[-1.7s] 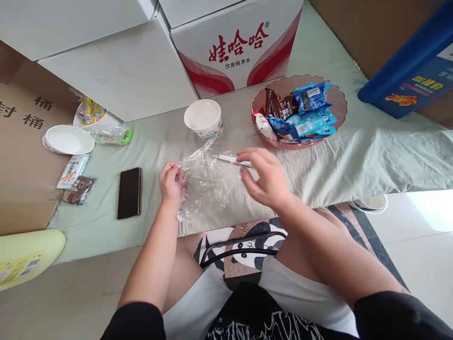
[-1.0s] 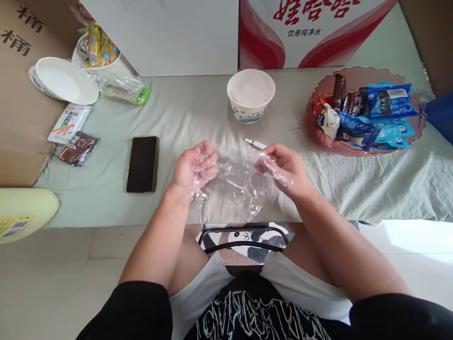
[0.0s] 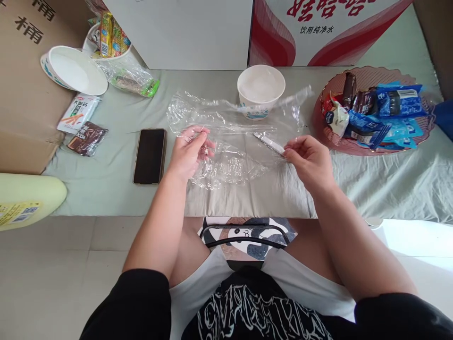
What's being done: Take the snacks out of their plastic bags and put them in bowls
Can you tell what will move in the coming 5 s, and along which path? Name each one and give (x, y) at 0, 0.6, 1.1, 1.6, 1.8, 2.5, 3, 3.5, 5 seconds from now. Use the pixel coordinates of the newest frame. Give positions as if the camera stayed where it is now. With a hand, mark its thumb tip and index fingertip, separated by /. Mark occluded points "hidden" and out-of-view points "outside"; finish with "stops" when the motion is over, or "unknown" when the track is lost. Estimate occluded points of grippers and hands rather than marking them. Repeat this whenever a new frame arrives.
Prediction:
clear plastic wrap: (237, 137) (237, 135) (239, 142) (236, 138) (236, 143) (243, 154) (257, 151) (253, 162) (259, 189)
left hand: (211, 131)/(207, 134) (206, 123)/(201, 128) (215, 127)/(209, 132) (208, 125)/(201, 131) (208, 133)/(204, 135) (225, 188)/(227, 169) (213, 153)/(212, 155) (214, 150)/(211, 154) (250, 165)/(234, 162)
right hand: (282, 150)/(291, 144) (278, 148)/(280, 151) (289, 139)/(288, 146) (283, 146)/(279, 156) (301, 144)/(296, 136) (283, 157)/(284, 160) (302, 146)/(298, 158) (294, 153)/(292, 153) (247, 185)/(246, 157)

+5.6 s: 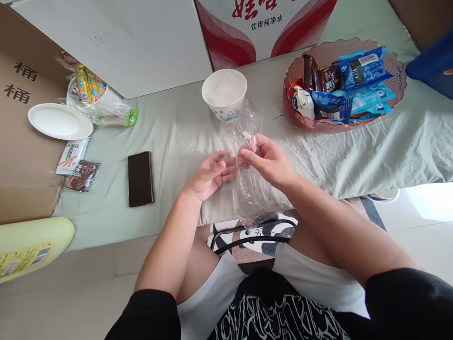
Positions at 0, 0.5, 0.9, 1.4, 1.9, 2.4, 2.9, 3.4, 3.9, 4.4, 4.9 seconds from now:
clear plastic wrap: (249, 170) (228, 172) (227, 161) (237, 166) (238, 177) (235, 175) (236, 162) (232, 155) (233, 161) (229, 153) (230, 154)
left hand: (229, 164)/(232, 160) (222, 159)/(209, 159) (222, 157)/(220, 148) (228, 163)/(224, 157) (221, 161)/(215, 160) (212, 151)/(210, 168) (222, 166)/(206, 137) (220, 160)/(218, 151) (208, 153)/(206, 158) (214, 157)/(199, 145) (236, 168)/(236, 155)
right hand: (232, 152)/(252, 155) (244, 147)/(253, 136) (233, 163)/(231, 158) (248, 158)/(240, 159) (250, 153)/(245, 158) (250, 150)/(248, 152) (239, 154)/(246, 133) (238, 156)/(244, 155) (247, 149)/(247, 152) (241, 156)/(248, 146) (234, 174)/(237, 171)

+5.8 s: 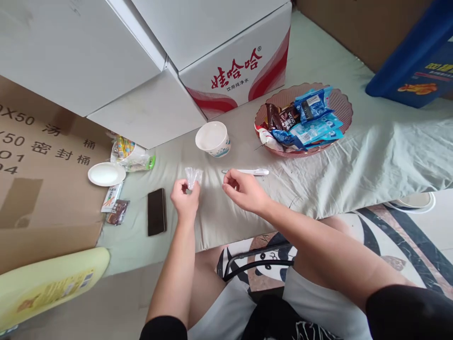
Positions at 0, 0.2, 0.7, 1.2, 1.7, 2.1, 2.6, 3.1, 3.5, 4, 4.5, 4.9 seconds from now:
clear plastic wrap: (193, 178) (202, 131) (209, 134) (216, 136) stops
clear plastic wrap: (137, 160) (137, 160) (137, 160) (137, 160) (137, 160) (141, 157) (198, 178) (210, 177) (220, 191) (218, 195) (216, 186) (218, 185)
green-edged snack packet: (142, 163) (142, 163) (142, 163) (142, 163) (142, 163) (144, 161) (202, 191) (211, 191) (216, 196) (215, 199) (210, 190) (210, 189)
left hand: (194, 179)/(188, 184) (200, 144)/(198, 143) (219, 150)/(224, 146) (197, 132)/(199, 127) (151, 179)/(144, 172) (151, 162)/(149, 165) (205, 196)/(202, 207) (217, 195)/(189, 164) (218, 200)/(205, 177) (219, 198)/(217, 190) (217, 197)/(217, 195) (209, 194)/(195, 176)
right hand: (224, 185)/(226, 186) (224, 184)/(226, 186) (224, 181)/(226, 182) (223, 189)/(225, 190) (215, 211)/(219, 212) (214, 211)/(218, 214) (216, 200)/(214, 197) (221, 197)/(217, 191) (223, 192)/(216, 175) (218, 195)/(215, 195) (214, 193)/(219, 179) (215, 194)/(218, 174)

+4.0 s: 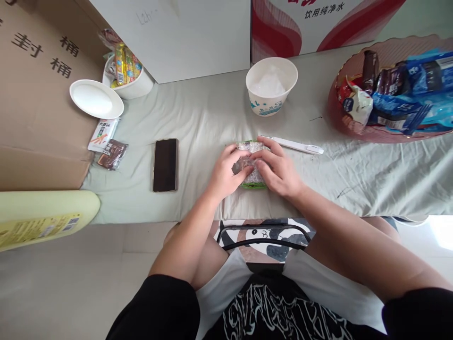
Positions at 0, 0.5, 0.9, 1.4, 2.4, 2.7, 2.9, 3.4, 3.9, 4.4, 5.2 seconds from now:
clear plastic wrap: (249, 162) (254, 150) (254, 150) (221, 134) (258, 155) (252, 163) (255, 163) (254, 153) (241, 156) (240, 161) (246, 172)
green-edged snack packet: (251, 165) (253, 152) (254, 151) (222, 137) (258, 158) (253, 164) (251, 166) (252, 166) (252, 169) (261, 160) (282, 154)
white utility knife: (296, 145) (296, 145) (296, 145) (288, 137) stops
left hand: (250, 166)/(250, 156) (257, 164)/(251, 161) (251, 157)/(229, 131) (224, 143)/(212, 134) (251, 155)/(239, 140) (239, 150)/(223, 131) (214, 150)/(212, 139) (224, 142)/(218, 151) (237, 141)/(226, 149) (218, 128)/(219, 135) (223, 124)/(217, 140)
right hand: (257, 161)/(248, 161) (255, 158)/(264, 142) (256, 159)/(264, 136) (285, 145)/(285, 144) (291, 139)/(287, 132) (271, 167)/(262, 148) (289, 142)/(283, 142) (276, 158)/(271, 158) (266, 170)/(253, 167) (270, 176)/(265, 180) (286, 164)/(277, 156)

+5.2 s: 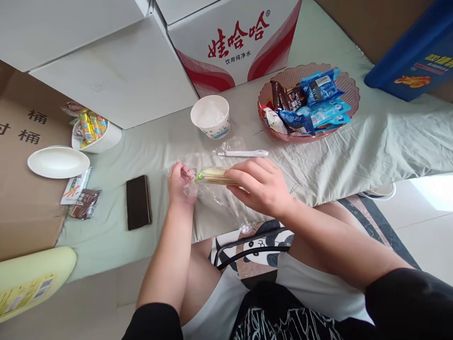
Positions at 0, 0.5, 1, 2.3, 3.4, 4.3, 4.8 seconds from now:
clear plastic wrap: (216, 192) (222, 186) (223, 189) (224, 196) (202, 197) (214, 187) (225, 185)
green-edged snack packet: (219, 177) (411, 53) (359, 73) (346, 90) stops
left hand: (181, 157)/(179, 171) (190, 155)/(184, 166) (193, 156)/(187, 166) (197, 159)/(188, 167) (168, 171)/(169, 174) (177, 169)/(174, 174) (182, 180)/(178, 179)
right hand: (227, 183)/(220, 177) (387, 76)/(422, 46) (374, 89)/(372, 67) (345, 104)/(342, 104) (238, 178)/(246, 155) (235, 172)/(242, 171) (252, 150)/(261, 150)

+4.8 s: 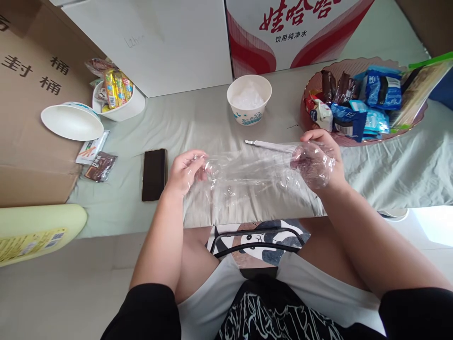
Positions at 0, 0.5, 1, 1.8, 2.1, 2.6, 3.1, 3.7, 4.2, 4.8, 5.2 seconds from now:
clear plastic wrap: (255, 172) (246, 173) (262, 206) (252, 186) (249, 179) (245, 161) (246, 171) (255, 154) (262, 162) (219, 135) (253, 88)
left hand: (207, 159)/(203, 158) (194, 150)/(193, 155) (223, 171)/(227, 152) (238, 164)/(234, 159) (221, 163)/(229, 165) (235, 162)/(233, 154) (217, 157)/(216, 163) (236, 157)/(231, 162) (265, 160)/(258, 161) (219, 143)/(211, 147) (246, 94)/(250, 86)
right hand: (300, 140)/(303, 142) (302, 136)/(297, 154) (260, 165)/(250, 168) (268, 161)/(273, 164) (271, 149)/(267, 143) (255, 168)/(263, 169) (276, 148)/(264, 164) (275, 154)/(283, 157) (271, 159)/(280, 151) (275, 155)/(274, 143) (279, 152)/(279, 147)

